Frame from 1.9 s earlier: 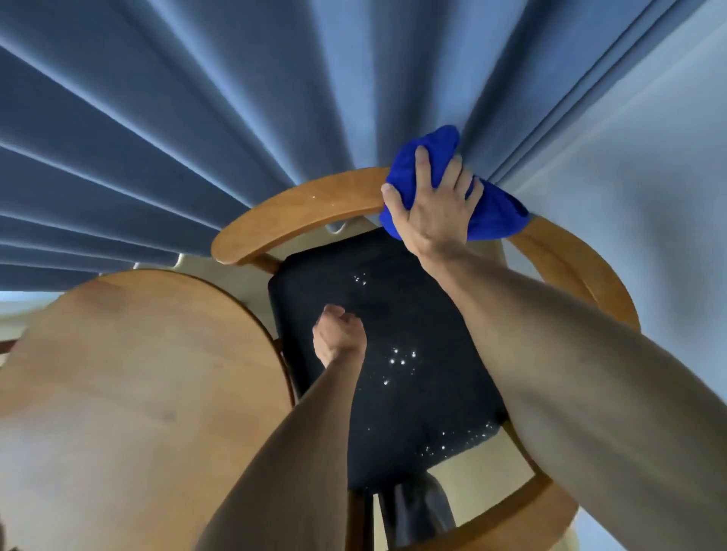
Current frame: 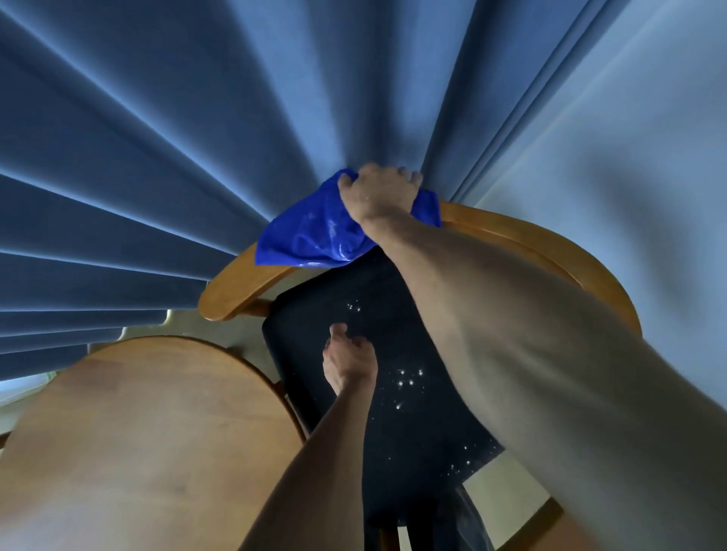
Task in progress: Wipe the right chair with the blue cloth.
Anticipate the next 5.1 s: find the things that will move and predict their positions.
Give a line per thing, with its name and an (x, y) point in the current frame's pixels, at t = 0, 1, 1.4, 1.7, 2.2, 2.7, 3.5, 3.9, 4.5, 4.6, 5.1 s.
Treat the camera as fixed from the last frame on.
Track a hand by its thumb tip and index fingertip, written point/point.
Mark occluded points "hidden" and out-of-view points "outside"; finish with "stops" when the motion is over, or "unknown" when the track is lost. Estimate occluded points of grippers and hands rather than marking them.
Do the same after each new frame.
blue cloth: (335, 225) (557, 266) (608, 402) (601, 467) outside outside outside outside (575, 510) (588, 486) (610, 360)
left hand: (351, 339)/(342, 324) (489, 392)/(480, 367) (453, 478)/(448, 465) (472, 512)/(467, 503) (429, 542)/(423, 533) outside outside outside (560, 494)/(521, 485) (578, 465)/(544, 459) (580, 344)/(585, 353)
right hand: (349, 171)/(364, 187) (633, 254)/(610, 272) (658, 444)/(632, 436) (645, 498)/(628, 488) outside outside outside (653, 534)/(652, 520) (638, 484)/(616, 471) (652, 474)/(631, 459) (700, 388)/(669, 379)

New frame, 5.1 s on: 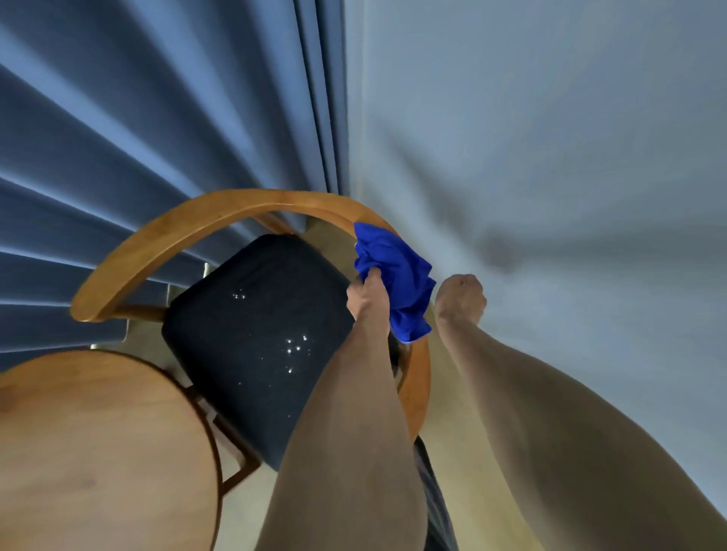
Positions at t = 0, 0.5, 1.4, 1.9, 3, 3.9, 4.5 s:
blue cloth: (396, 276) (295, 204) (145, 283) (126, 325) (224, 317) (199, 314) (258, 267)
left hand: (373, 269)/(380, 276) (272, 208)/(280, 214) (119, 316)/(109, 314) (110, 348)/(110, 345) (190, 361)/(197, 357) (181, 346)/(165, 340) (200, 328)/(177, 316)
right hand: (463, 284)/(453, 285) (353, 198)/(356, 179) (240, 260)/(232, 239) (132, 311)/(147, 292) (210, 347)/(218, 304) (185, 338)/(181, 310) (247, 264)/(252, 236)

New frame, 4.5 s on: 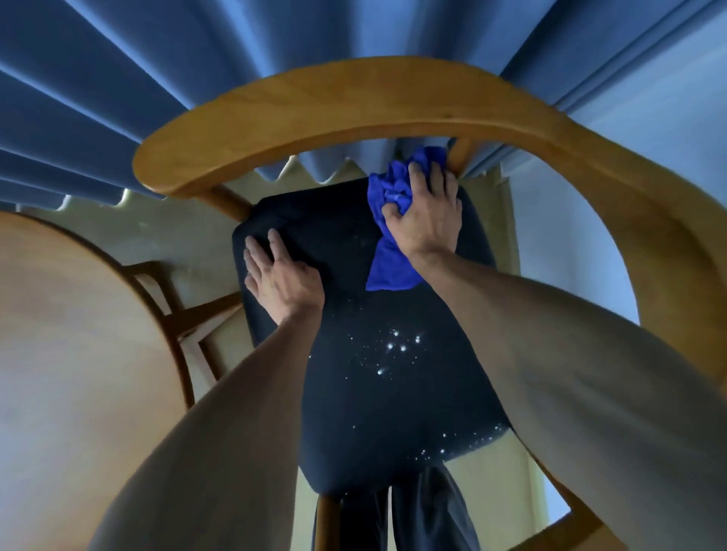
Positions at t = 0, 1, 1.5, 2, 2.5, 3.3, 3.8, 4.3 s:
blue cloth: (403, 216) (297, 222) (393, 213) (316, 252) (272, 299) (481, 326) (436, 229) (468, 298)
left hand: (292, 265)/(266, 231) (252, 331)/(258, 337) (253, 331)/(258, 336) (250, 356)/(248, 345) (280, 399)/(259, 383) (372, 373)/(346, 341) (367, 298)/(346, 267) (369, 323)/(357, 301)
right hand: (394, 205)/(417, 165) (288, 220)/(302, 184) (381, 215)/(409, 190) (290, 271)/(318, 238) (276, 336)/(270, 304) (466, 332)/(496, 313) (418, 222)/(434, 194) (489, 273)/(511, 274)

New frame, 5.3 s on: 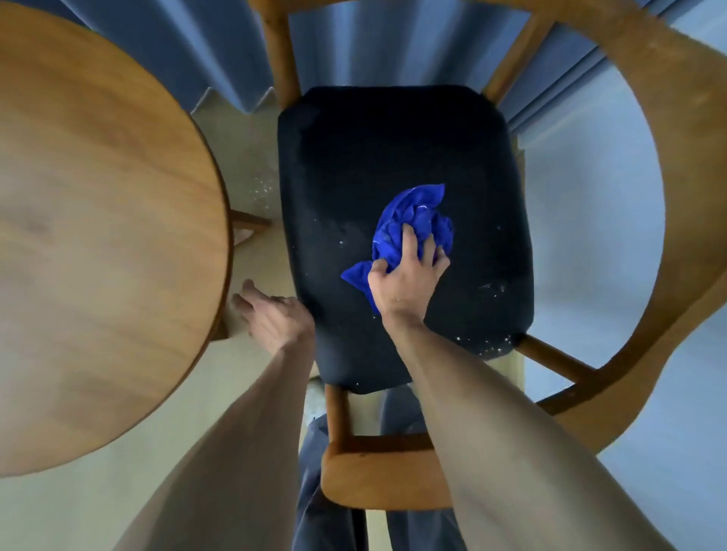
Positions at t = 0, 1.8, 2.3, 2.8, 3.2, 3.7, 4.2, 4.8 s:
blue cloth: (406, 239) (398, 170) (284, 149) (307, 252) (338, 311) (472, 251) (342, 217) (338, 295)
right hand: (382, 261)/(406, 229) (377, 189)/(394, 174) (258, 178)/(263, 159) (277, 286)/(277, 287) (346, 344)/(334, 328) (464, 249)/(491, 237) (336, 254)/(344, 231) (338, 327)/(349, 307)

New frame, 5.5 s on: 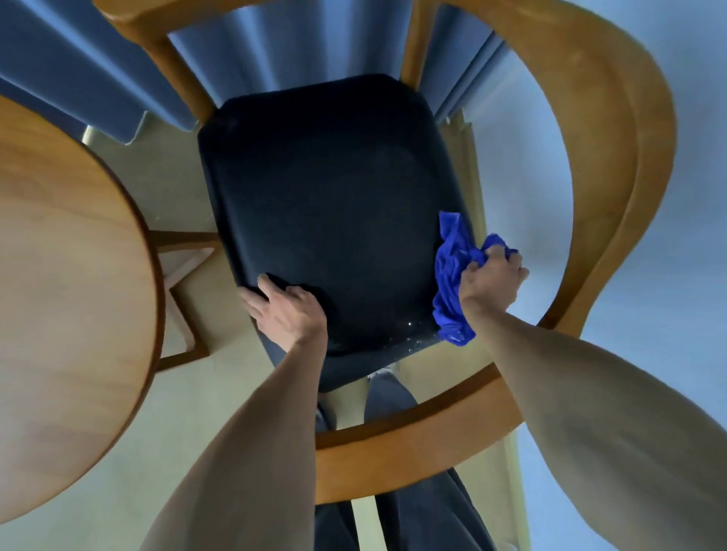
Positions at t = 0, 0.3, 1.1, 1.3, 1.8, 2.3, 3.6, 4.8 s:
blue cloth: (463, 276) (469, 266) (438, 290) (377, 334) (384, 333) (416, 290) (452, 406) (433, 372)
left hand: (287, 292)/(267, 280) (303, 291)/(269, 279) (286, 290)/(280, 278) (269, 293)/(265, 276) (299, 277)/(294, 251) (328, 262)/(324, 234) (357, 529)/(354, 513) (347, 394)/(344, 382)
right hand: (478, 262)/(488, 256) (464, 240)/(488, 246) (417, 293)/(445, 294) (365, 325)/(399, 336) (400, 319)/(420, 324) (457, 244)/(466, 238) (418, 498)/(422, 481) (410, 339)/(432, 316)

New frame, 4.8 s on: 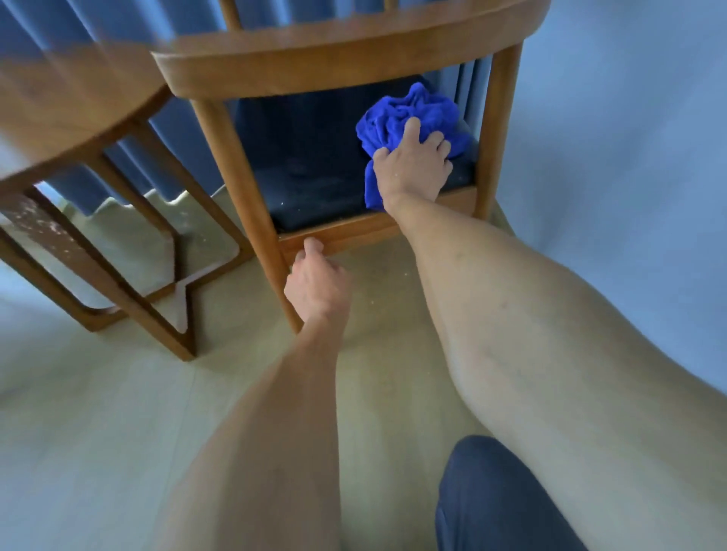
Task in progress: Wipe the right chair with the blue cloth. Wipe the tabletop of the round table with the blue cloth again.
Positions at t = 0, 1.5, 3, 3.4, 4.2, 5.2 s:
blue cloth: (409, 134) (436, 156) (367, 136) (437, 124) (379, 138) outside
left hand: (321, 264)/(320, 249) (348, 292)/(339, 271) (325, 265)/(318, 267) (335, 255)/(335, 257) (271, 260)/(271, 258) outside/(22, 101)
right hand: (390, 148)/(413, 123) (445, 193)/(462, 150) (390, 172)/(393, 148) (437, 171)/(452, 144) (347, 191)/(379, 161) (97, 45)/(150, 101)

